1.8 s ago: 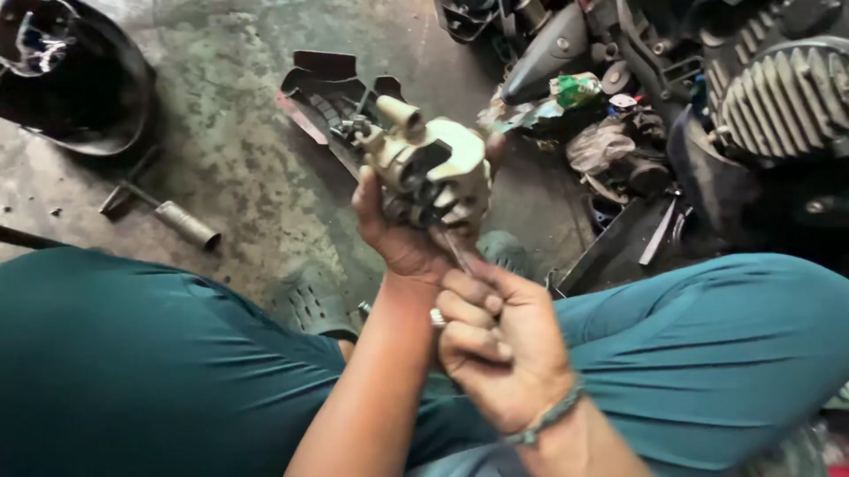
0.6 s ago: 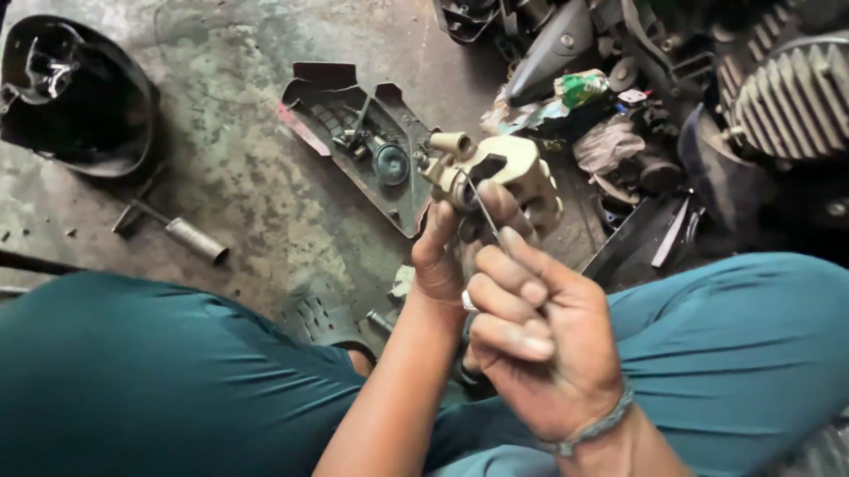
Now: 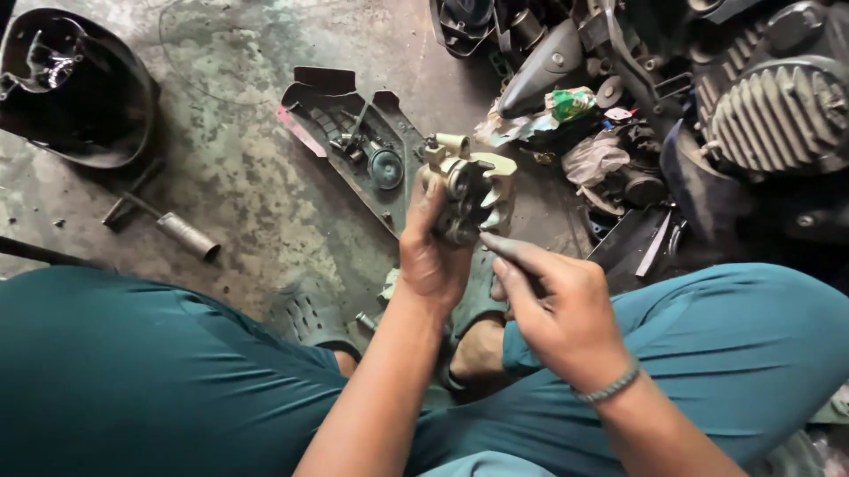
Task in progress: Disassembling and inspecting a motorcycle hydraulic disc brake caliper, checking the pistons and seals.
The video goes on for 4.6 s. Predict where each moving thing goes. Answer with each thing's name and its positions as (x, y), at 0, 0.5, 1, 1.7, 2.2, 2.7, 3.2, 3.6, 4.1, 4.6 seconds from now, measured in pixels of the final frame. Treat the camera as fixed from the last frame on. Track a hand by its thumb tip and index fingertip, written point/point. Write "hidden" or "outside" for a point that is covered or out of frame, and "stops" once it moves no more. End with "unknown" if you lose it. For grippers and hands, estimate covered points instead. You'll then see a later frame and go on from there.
pale gold brake caliper: (468, 191) (472, 190) (491, 200) (466, 257) (469, 226) (459, 265) (460, 253) (464, 243) (460, 205) (472, 225)
thin metal wire pick: (492, 242) (502, 238) (510, 236) (494, 227) (482, 221) hidden hidden hidden hidden (493, 233)
left hand: (433, 182)/(449, 169) (442, 175)/(450, 167) (487, 198)/(499, 169) (460, 186)/(488, 195) (417, 171)/(494, 169) (471, 179)/(479, 202) (450, 165)/(472, 204) (451, 187)/(481, 201) (446, 168)/(466, 199) (412, 167)/(488, 158)
right hand: (499, 267)/(487, 238) (497, 271)/(479, 242) (540, 241)/(509, 233) (503, 252)/(503, 244) (505, 216)/(479, 223) (500, 259)/(497, 247) (492, 241)/(489, 236) (514, 221)/(496, 219) (445, 280)/(447, 264) (519, 231)/(484, 238)

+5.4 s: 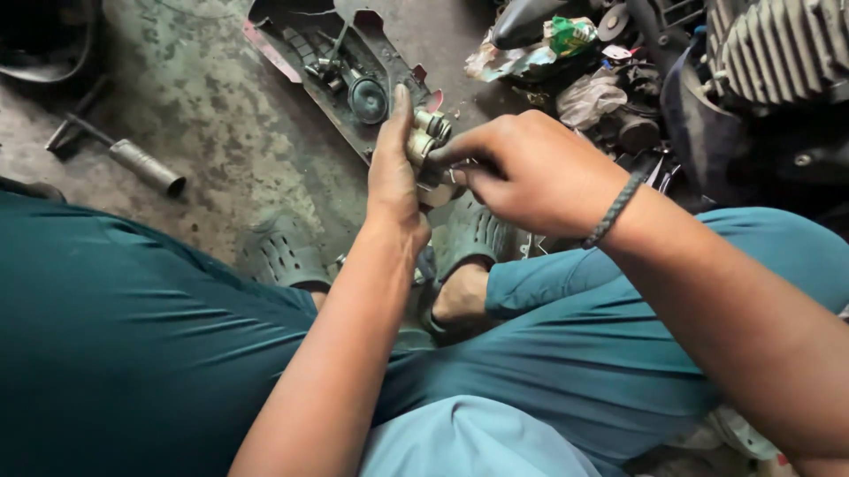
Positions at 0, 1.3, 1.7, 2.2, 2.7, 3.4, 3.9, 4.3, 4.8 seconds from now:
pale gold brake caliper: (431, 152) (411, 117) (411, 112) (422, 109) (439, 167) (430, 171) (428, 167) (441, 165) (442, 165)
thin metal wire pick: (452, 176) (418, 178) (411, 161) (430, 190) (486, 197) (468, 187) (463, 179) (459, 142) (463, 147)
left hand: (397, 94)/(425, 122) (357, 113)/(389, 69) (309, 101)/(399, 61) (330, 90)/(409, 58) (410, 147)/(452, 111) (390, 127)/(408, 134) (391, 124)/(402, 138) (407, 125)/(411, 137) (404, 123)/(409, 138)
right hand: (465, 179)/(436, 164) (438, 199)/(415, 171) (451, 214)/(411, 165) (448, 210)/(427, 176) (520, 201)/(482, 180) (474, 213)/(461, 174) (476, 192)/(461, 166) (482, 150)/(488, 138) (489, 166)/(465, 131)

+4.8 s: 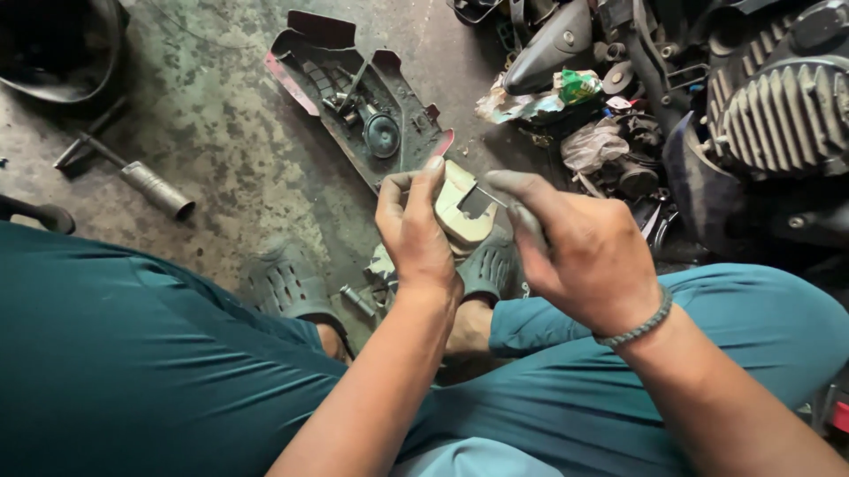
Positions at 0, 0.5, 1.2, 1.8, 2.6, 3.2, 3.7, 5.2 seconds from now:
pale gold brake caliper: (463, 207) (471, 221) (462, 227) (456, 225) (461, 220) (448, 203) (444, 206) (455, 206)
thin metal wire pick: (494, 197) (507, 217) (512, 237) (502, 242) (497, 240) (481, 275) (469, 299) (472, 288)
left hand: (430, 164)/(432, 177) (439, 173)/(432, 199) (437, 183)/(425, 201) (429, 161)/(423, 186) (394, 171)/(453, 194) (383, 178)/(446, 157) (353, 188)/(428, 158) (365, 209)/(459, 170)
right hand: (517, 217)/(498, 183) (524, 219)/(503, 205) (515, 229)/(490, 220) (523, 236)/(497, 231) (522, 248)/(488, 235) (498, 304)/(481, 271) (479, 322)/(468, 280) (484, 301)/(458, 272)

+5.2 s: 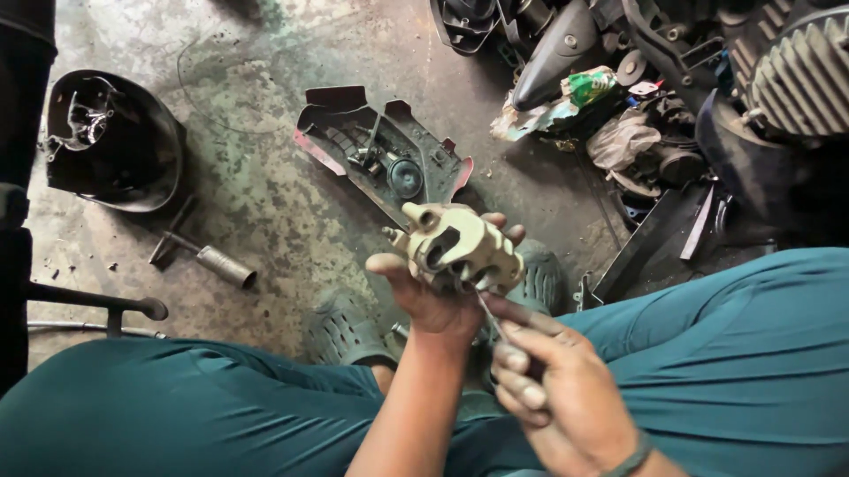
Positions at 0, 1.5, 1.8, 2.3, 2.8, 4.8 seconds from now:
pale gold brake caliper: (458, 246) (441, 216) (449, 211) (469, 218) (488, 234) hidden
thin metal wire pick: (494, 319) (475, 283) (485, 290) (519, 252) (508, 252) hidden
left hand: (370, 269)/(457, 208) (372, 211)/(433, 180) (382, 207)/(431, 175) (425, 187)/(461, 176) (448, 192)/(472, 187) unknown
right hand: (506, 331)/(478, 305) (494, 298)/(468, 278) (498, 296)/(478, 275) (555, 272)/(528, 241) (552, 279)/(515, 244) unknown

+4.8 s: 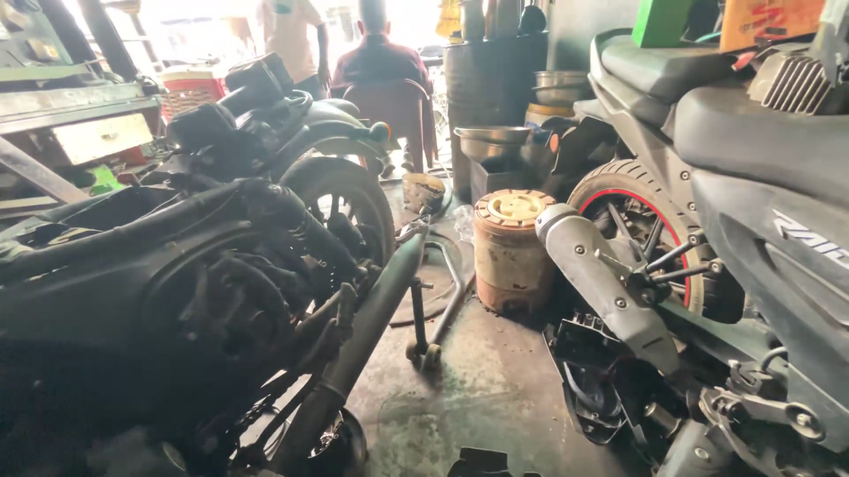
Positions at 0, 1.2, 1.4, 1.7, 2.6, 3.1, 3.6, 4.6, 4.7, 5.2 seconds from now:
pale gold brake caliper: hidden hidden (570, 444) (599, 445) (590, 435) (599, 452) (584, 446) (623, 471) (632, 474) outside

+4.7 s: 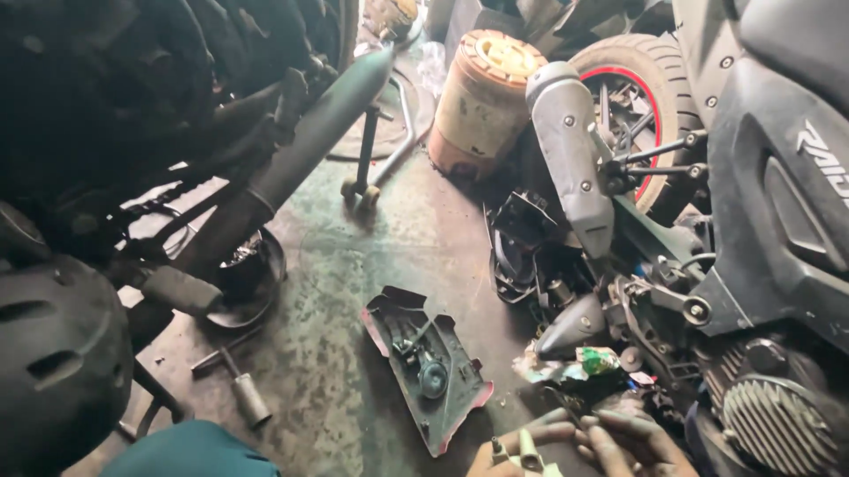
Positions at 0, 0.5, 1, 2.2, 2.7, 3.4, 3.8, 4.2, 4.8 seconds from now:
pale gold brake caliper: (531, 460) (516, 468) (490, 455) (463, 445) (488, 444) outside (489, 460) (475, 456) (461, 454)
thin metal wire pick: hidden hidden hidden (479, 390) (508, 404) (566, 428) (526, 409) (500, 408) (480, 410)
left hand: (518, 462)/(550, 423) (494, 446)/(525, 413) (467, 428)/(489, 418) (441, 421)/(456, 420) (461, 422)/(494, 395) (521, 457)/(543, 411) (482, 434)/(514, 401) (465, 426)/(484, 403) (450, 425)/(462, 404)
right hand: (603, 432)/(608, 417) outside/(658, 372) outside/(663, 380) outside/(606, 396) (583, 446)/(595, 387) outside/(696, 406) (638, 455)/(613, 376) outside/(583, 366) outside/(545, 374)

